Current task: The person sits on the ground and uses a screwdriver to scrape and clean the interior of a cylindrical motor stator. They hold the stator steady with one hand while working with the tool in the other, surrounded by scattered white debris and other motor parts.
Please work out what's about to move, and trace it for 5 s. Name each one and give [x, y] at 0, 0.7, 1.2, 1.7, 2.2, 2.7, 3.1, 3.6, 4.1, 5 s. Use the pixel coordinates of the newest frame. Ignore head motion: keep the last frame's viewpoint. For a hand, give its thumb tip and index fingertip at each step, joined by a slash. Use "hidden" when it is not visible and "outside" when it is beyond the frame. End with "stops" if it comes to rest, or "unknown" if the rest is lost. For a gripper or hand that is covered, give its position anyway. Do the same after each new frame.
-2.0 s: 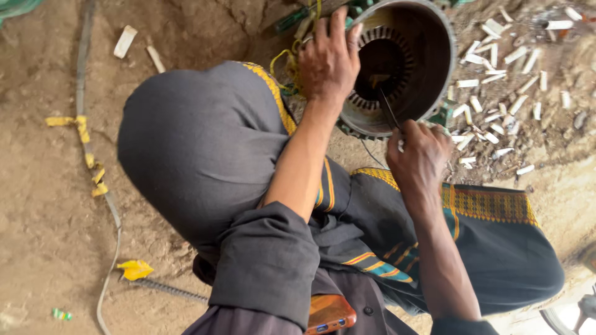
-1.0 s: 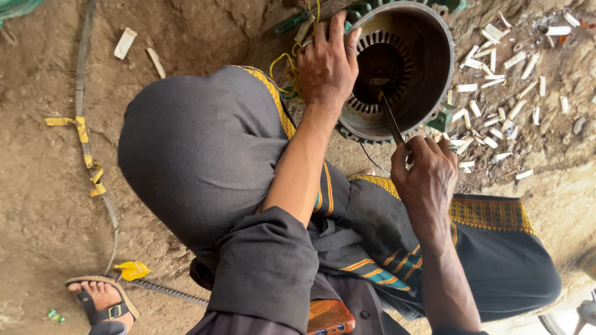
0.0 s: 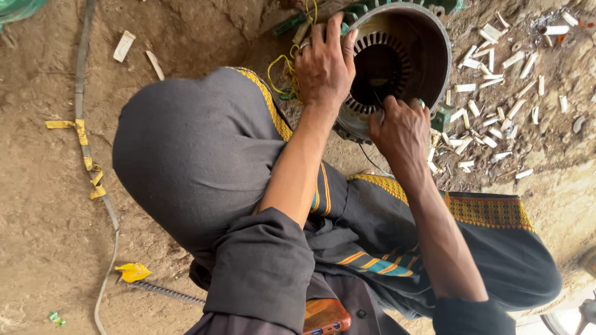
flat metal scraping blade with yellow tip: [380, 101] [397, 84] [415, 103] [393, 121] [381, 109] [386, 111] [377, 110] [393, 103] [396, 116] [388, 105]
right hand: [378, 111]/[389, 116] [400, 78]/[400, 74] [444, 127]/[446, 111] [407, 128]/[405, 120] [391, 113]/[389, 107] [392, 110]/[389, 108] [389, 115]/[388, 110] [405, 100]/[401, 99] [411, 122]/[409, 116] [391, 105]/[392, 105]

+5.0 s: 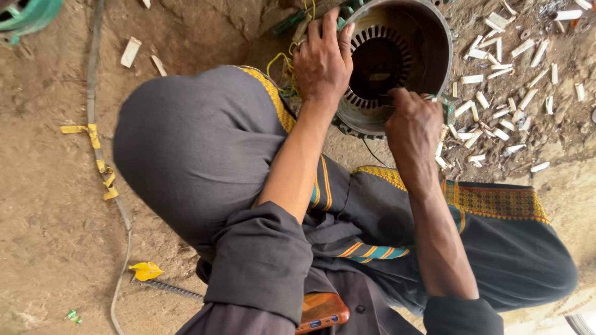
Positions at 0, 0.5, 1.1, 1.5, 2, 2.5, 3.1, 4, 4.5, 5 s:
flat metal scraping blade with yellow tip: [385, 98] [379, 97] [383, 93] [388, 99] [383, 95] [380, 95] [382, 102] [380, 105] [385, 110] [377, 98]
right hand: [387, 98]/[389, 98] [390, 100]/[385, 97] [387, 93]/[390, 87] [389, 104]/[392, 96] [387, 101]/[390, 94] [391, 102]/[393, 97] [396, 105]/[395, 103] [397, 105]/[396, 103] [399, 123]/[404, 117] [383, 98]/[387, 92]

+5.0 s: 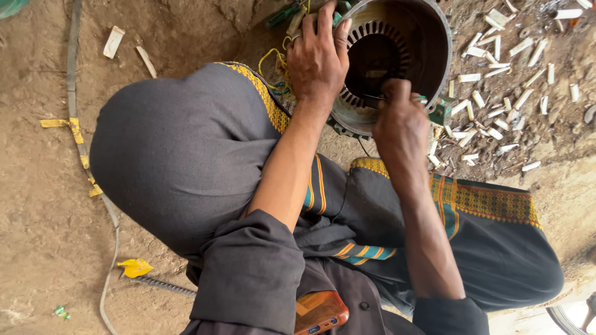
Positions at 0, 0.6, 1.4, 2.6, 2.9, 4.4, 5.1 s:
flat metal scraping blade with yellow tip: [374, 98] [374, 100] [378, 97] [368, 101] [378, 85] [373, 97] [377, 75]
right hand: [380, 98]/[385, 91] [379, 100]/[381, 99] [384, 100]/[387, 100] [364, 116]/[385, 111] [384, 91]/[386, 92] [383, 102]/[382, 100] [389, 70]/[387, 76]

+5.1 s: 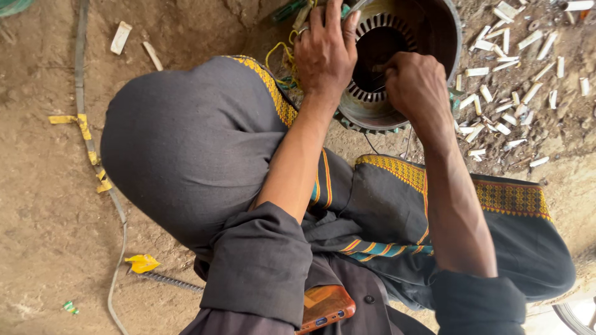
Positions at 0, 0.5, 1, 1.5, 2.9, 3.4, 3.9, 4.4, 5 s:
flat metal scraping blade with yellow tip: [382, 70] [383, 73] [407, 89] [387, 76] [374, 72] [390, 66] [400, 90] [405, 98] [381, 95]
right hand: [394, 65]/[392, 71] [382, 74]/[381, 63] [432, 80]/[426, 80] [386, 78]/[389, 66] [387, 70]/[384, 75] [410, 51]/[401, 61] [431, 79]/[417, 79] [427, 99]/[414, 96] [400, 90]/[394, 87]

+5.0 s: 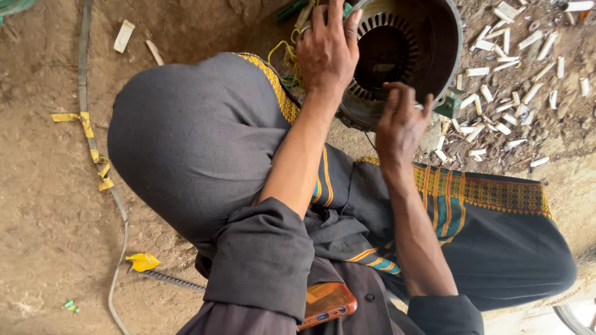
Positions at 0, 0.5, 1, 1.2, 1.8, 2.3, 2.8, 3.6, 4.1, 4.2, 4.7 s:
flat metal scraping blade with yellow tip: [382, 94] [380, 90] [390, 91] [378, 89] [378, 91] [397, 78] [388, 97] [374, 90] [375, 90] [372, 91] [378, 91]
right hand: [401, 89]/[395, 86] [389, 89]/[385, 87] [404, 84]/[399, 84] [393, 85]/[391, 85] [401, 83]/[395, 85] [419, 83]/[413, 80] [407, 90]/[400, 93] [389, 85]/[386, 85] [383, 87]/[379, 87] [384, 91]/[381, 90] [386, 90]/[383, 89]

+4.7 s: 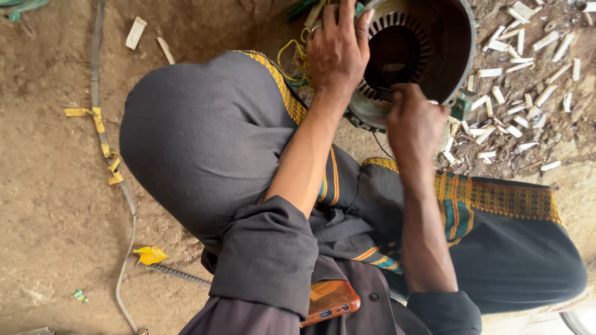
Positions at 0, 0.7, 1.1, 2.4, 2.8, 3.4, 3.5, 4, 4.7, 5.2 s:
flat metal scraping blade with yellow tip: [386, 94] [382, 97] [393, 89] [416, 62] [391, 78] [417, 98] [411, 99] [400, 98] [384, 99] [382, 93]
right hand: [394, 93]/[391, 92] [396, 96]/[394, 94] [397, 94]/[399, 85] [412, 59]/[430, 62] [405, 85]/[413, 91] [435, 104]/[442, 123] [428, 104]/[437, 121] [413, 102]/[423, 116] [395, 103]/[401, 117] [381, 86]/[391, 100]

